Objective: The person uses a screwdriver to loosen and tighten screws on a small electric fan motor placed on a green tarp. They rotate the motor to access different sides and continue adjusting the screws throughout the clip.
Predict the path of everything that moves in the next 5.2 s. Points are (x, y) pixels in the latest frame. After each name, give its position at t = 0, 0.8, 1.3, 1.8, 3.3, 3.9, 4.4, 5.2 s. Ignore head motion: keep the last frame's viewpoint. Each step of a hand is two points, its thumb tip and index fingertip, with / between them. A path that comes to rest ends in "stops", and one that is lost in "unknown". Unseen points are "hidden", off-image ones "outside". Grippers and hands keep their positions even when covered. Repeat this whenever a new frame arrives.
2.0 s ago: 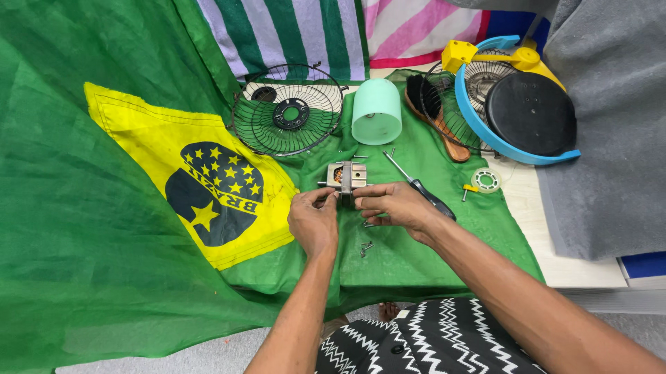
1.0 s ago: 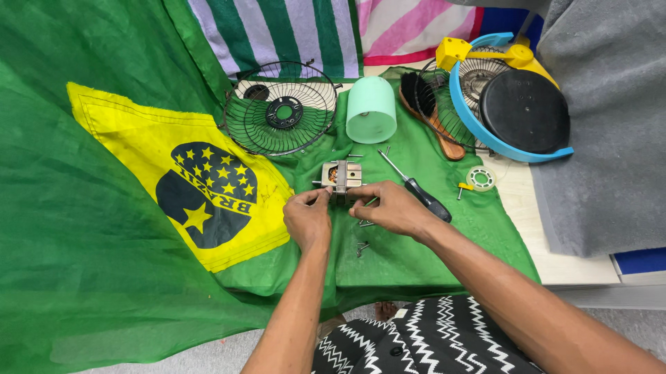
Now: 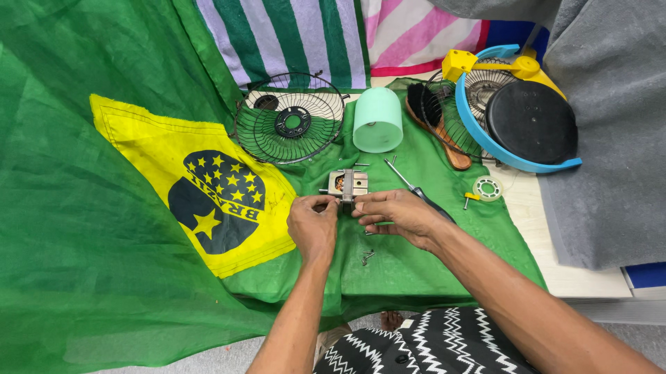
black-handled screwdriver: (419, 193) (420, 194) (431, 191) (441, 183) (417, 208) stops
right hand: (361, 206)/(355, 205) (420, 213)/(434, 193) (444, 206)/(443, 190) (438, 192)/(441, 198) (419, 220)/(418, 201) stops

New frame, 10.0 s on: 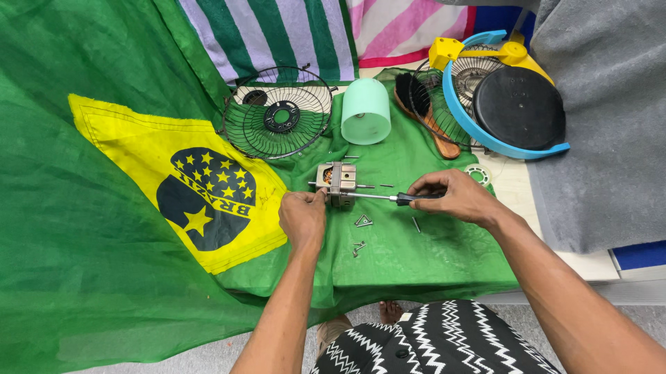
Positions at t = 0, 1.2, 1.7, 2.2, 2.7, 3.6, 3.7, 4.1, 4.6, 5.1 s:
right hand: (416, 207)/(410, 197) (414, 207)/(409, 196) (414, 207)/(409, 194) (413, 199)/(411, 199) (423, 198)/(418, 191) (427, 190)/(430, 189) (432, 191)/(435, 187) (433, 176)/(442, 195) (431, 182)/(434, 200) (432, 180)/(436, 198)

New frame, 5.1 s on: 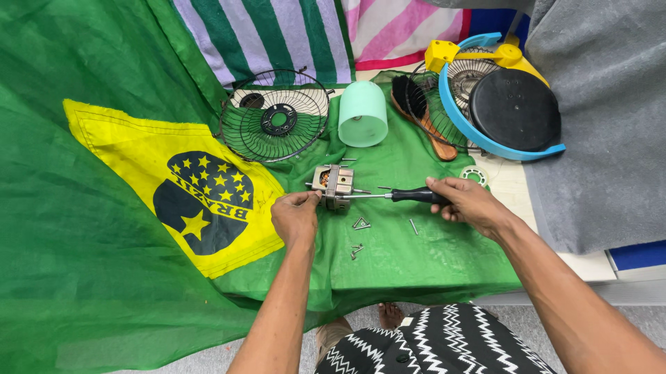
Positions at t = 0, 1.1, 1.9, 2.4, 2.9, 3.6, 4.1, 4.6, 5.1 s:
right hand: (430, 182)/(434, 200) (431, 182)/(435, 205) (447, 187)/(441, 187) (451, 189)/(444, 187) (444, 194)/(437, 192) (443, 193)/(438, 201) (440, 213)/(436, 190) (445, 192)/(441, 211) (441, 206)/(436, 197)

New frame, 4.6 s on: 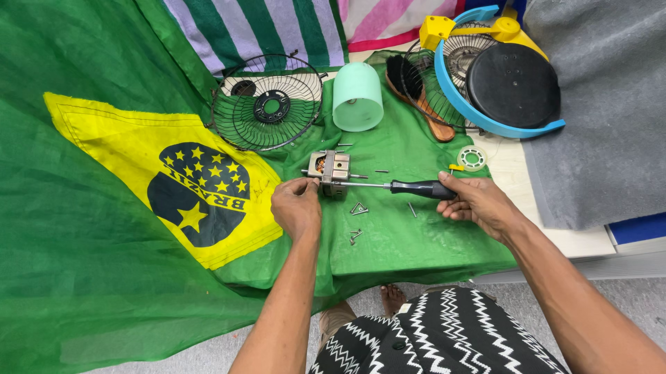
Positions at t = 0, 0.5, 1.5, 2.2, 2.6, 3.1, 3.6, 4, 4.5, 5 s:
right hand: (443, 177)/(440, 197) (439, 192)/(434, 183) (439, 191)/(434, 181) (439, 191)/(434, 181) (439, 192)/(434, 181) (438, 193)/(433, 183) stops

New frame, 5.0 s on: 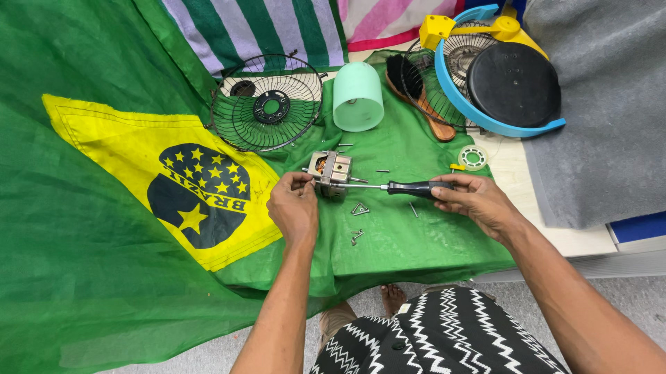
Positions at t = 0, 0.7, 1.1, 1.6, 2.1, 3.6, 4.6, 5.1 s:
right hand: (436, 194)/(431, 185) (437, 195)/(432, 186) (435, 195)/(430, 185) (436, 193)/(431, 187) (437, 190)/(431, 192) (423, 203)/(425, 212) (425, 197)/(430, 209) (424, 196)/(423, 221)

